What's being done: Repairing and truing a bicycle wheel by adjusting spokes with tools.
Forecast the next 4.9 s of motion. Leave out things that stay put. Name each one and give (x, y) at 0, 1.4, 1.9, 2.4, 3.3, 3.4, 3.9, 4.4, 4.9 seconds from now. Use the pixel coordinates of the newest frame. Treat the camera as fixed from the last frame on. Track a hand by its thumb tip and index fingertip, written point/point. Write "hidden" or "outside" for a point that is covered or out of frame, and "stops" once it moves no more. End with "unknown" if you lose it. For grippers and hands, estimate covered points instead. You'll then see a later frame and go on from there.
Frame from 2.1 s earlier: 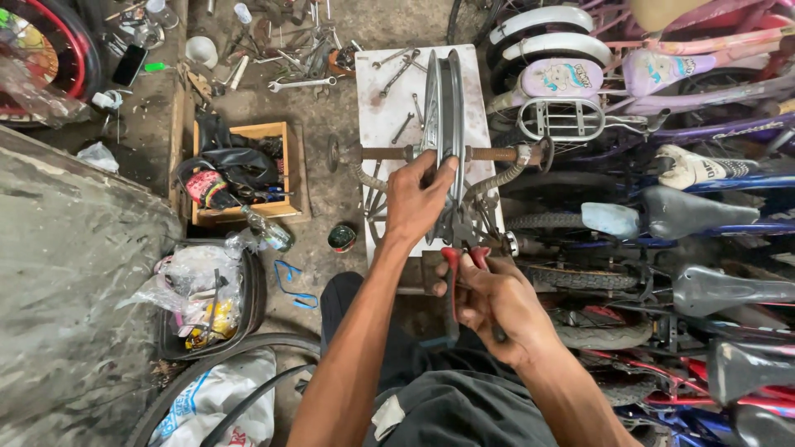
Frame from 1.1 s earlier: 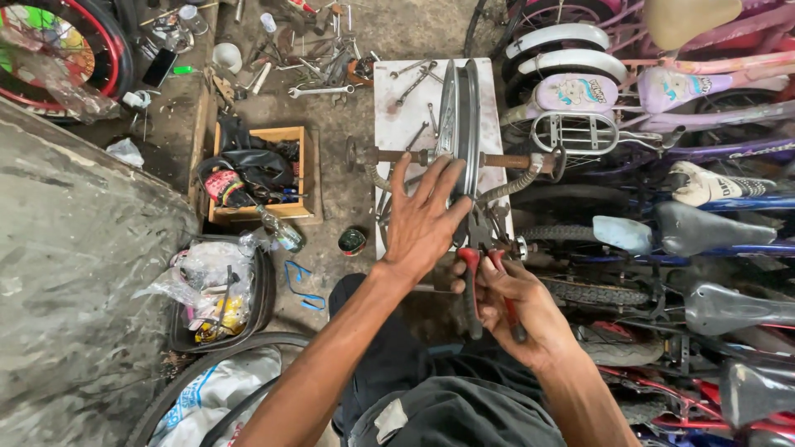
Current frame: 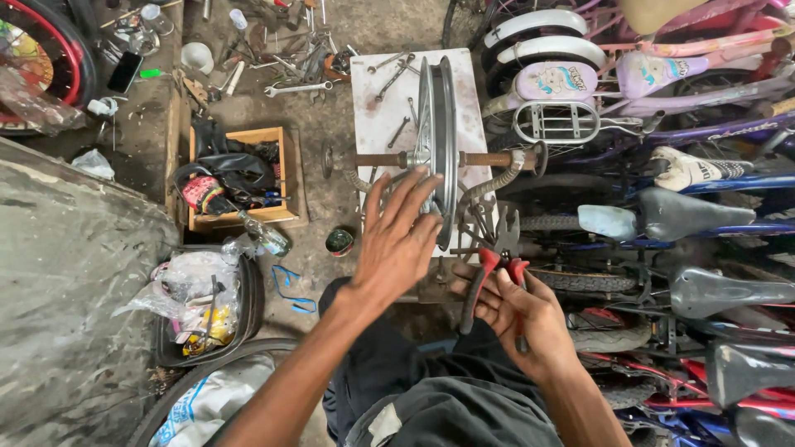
red-handled pliers: (502, 264) (514, 256) (524, 236) stops
left hand: (435, 227)/(431, 223) (447, 223)/(436, 214) (450, 224)/(432, 201) (439, 220)/(437, 211) (445, 226)/(437, 211) (444, 229)/(436, 211) (443, 239)/(432, 221) (423, 245)/(424, 231) (435, 235)/(432, 226)
right hand: (506, 269)/(480, 256) (508, 265)/(497, 254) (510, 239)/(506, 225) stops

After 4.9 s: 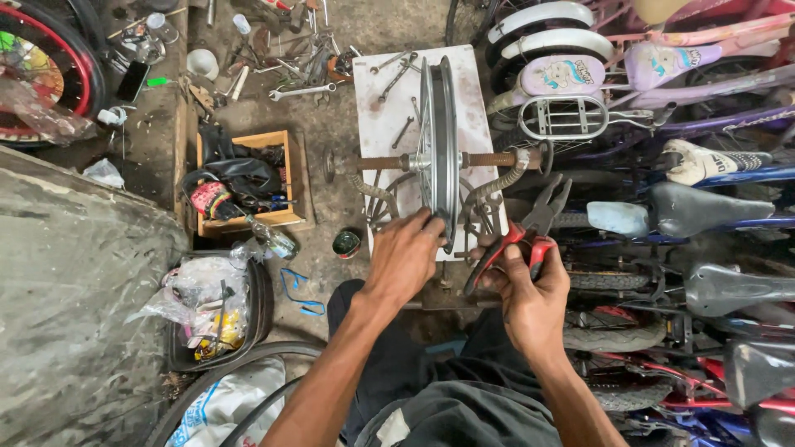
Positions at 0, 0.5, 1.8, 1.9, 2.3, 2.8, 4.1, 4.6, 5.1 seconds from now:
red-handled pliers: (527, 240) (528, 238) (526, 238) (526, 239) (525, 242) (524, 243) (522, 241) (510, 243) (517, 241)
left hand: (439, 241)/(436, 232) (320, 250)/(312, 243) (438, 223)/(442, 205) (440, 220)/(441, 206) (434, 215)/(437, 205) (435, 205)/(435, 196) (433, 174)/(438, 162) (443, 167)/(437, 158) (440, 175)/(445, 164)
right hand: (513, 247)/(509, 230) (515, 247)/(510, 231) (512, 247)/(508, 235) (512, 248)/(508, 238) (511, 249)/(507, 238) (509, 250)/(505, 239) (507, 249)/(502, 237) (500, 248)/(492, 238) (504, 246)/(498, 239)

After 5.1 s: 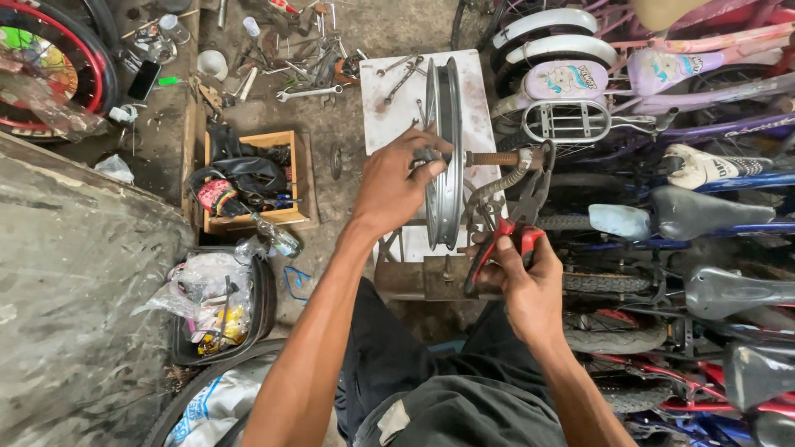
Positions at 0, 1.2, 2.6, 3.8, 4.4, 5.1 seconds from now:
red-handled pliers: (517, 233) (464, 236) (499, 248) (507, 231) (470, 256) (463, 252)
short dark rubber strip: (427, 154) (414, 157) (433, 167) (434, 152) (440, 127) (426, 149)
left hand: (442, 169)/(446, 158) (437, 166)/(446, 163) (447, 181)/(447, 166) (437, 173)/(436, 164) (442, 149)/(434, 139) (442, 167)/(436, 163)
right hand: (504, 239)/(498, 232) (470, 239)/(447, 235) (505, 248)/(479, 242) (495, 234)/(492, 225) (471, 270)/(451, 246) (460, 256)/(450, 260)

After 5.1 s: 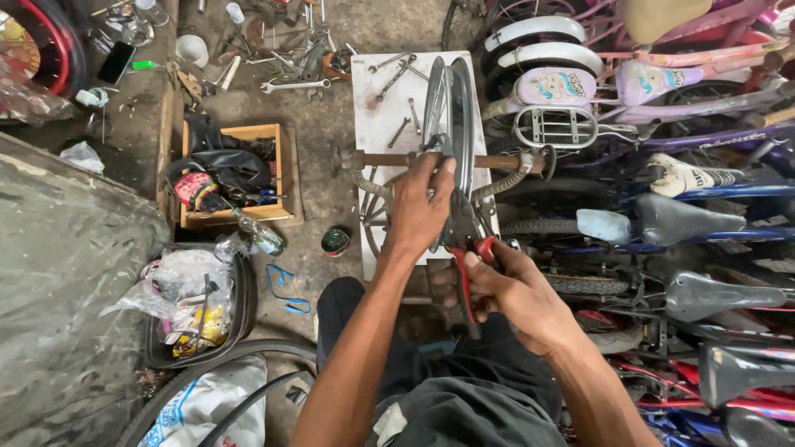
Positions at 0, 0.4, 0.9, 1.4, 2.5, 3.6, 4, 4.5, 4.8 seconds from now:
red-handled pliers: (471, 252) (484, 250) (487, 254) (481, 255) (475, 257) (481, 257) stops
short dark rubber strip: (435, 147) (444, 168) (452, 173) (445, 172) (445, 179) (440, 178) stops
left hand: (450, 165)/(443, 162) (470, 205)/(465, 191) (471, 199)/(469, 197) (477, 205)/(487, 213) (473, 223)/(463, 189) (468, 217)/(447, 186) (458, 199)/(450, 187) (466, 210)/(452, 191) (469, 215)/(457, 193)
right hand: (469, 257)/(456, 260) (483, 259)/(474, 255) (479, 269)/(472, 256) (475, 265)/(467, 257) (485, 255)/(463, 259) (477, 256)/(462, 257) (491, 267)/(470, 257) (499, 246)/(467, 245) (492, 253)/(472, 250)

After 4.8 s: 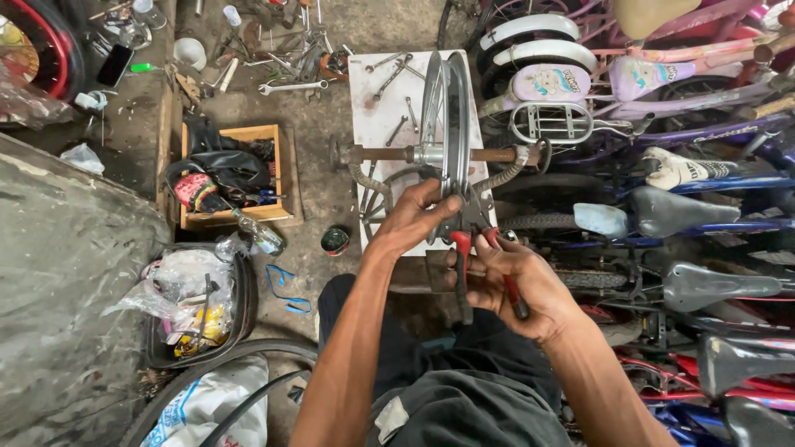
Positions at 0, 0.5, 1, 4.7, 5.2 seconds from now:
small silver spoked bicycle wheel: (445, 149) (446, 150) (448, 148) (416, 152) (436, 148)
short dark rubber strip: (427, 171) (429, 178) (430, 177) hidden (169, 255)
left hand: (460, 206)/(447, 187) (459, 218)/(440, 186) (455, 210)/(435, 190) (421, 104)/(424, 88) (212, 262)/(204, 268)

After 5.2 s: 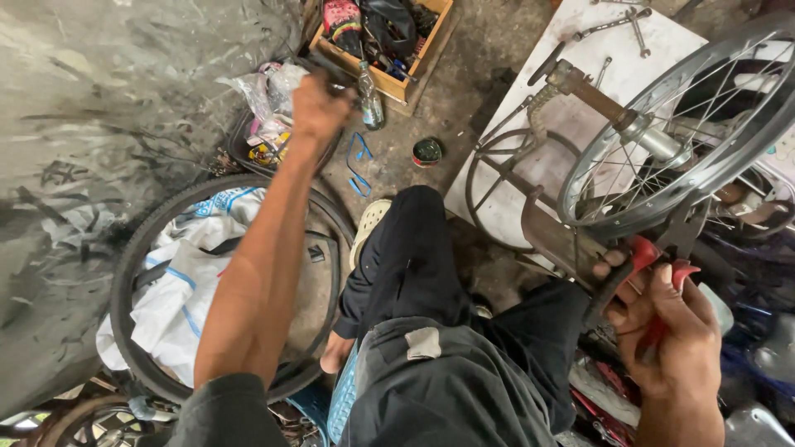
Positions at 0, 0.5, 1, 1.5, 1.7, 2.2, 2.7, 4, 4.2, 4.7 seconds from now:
small silver spoked bicycle wheel: (683, 137) (683, 137) (686, 159) (683, 161) (687, 161) (679, 161) (681, 165) (691, 165) stops
red-handled pliers: (661, 263) (645, 274) (648, 275) (645, 276) (646, 275) (654, 279) (650, 277) (657, 279) (646, 274) (664, 298)
left hand: (358, 102)/(346, 103) (548, 133)/(559, 109) (677, 154)/(739, 130) (678, 158)/(743, 121) (679, 172)/(741, 126) (659, 191)/(681, 155) (641, 214)/(663, 180) (653, 226)/(660, 190) (652, 227)/(662, 193) (645, 231)/(670, 194)
right hand: (667, 268)/(639, 244) (651, 275)/(620, 256) (656, 278)/(623, 257) (650, 280)/(624, 256) (650, 279)/(624, 254) (659, 292)/(632, 254) (661, 294)/(615, 256) (670, 292)/(639, 258) (655, 281)/(639, 269) (653, 302)/(644, 281)

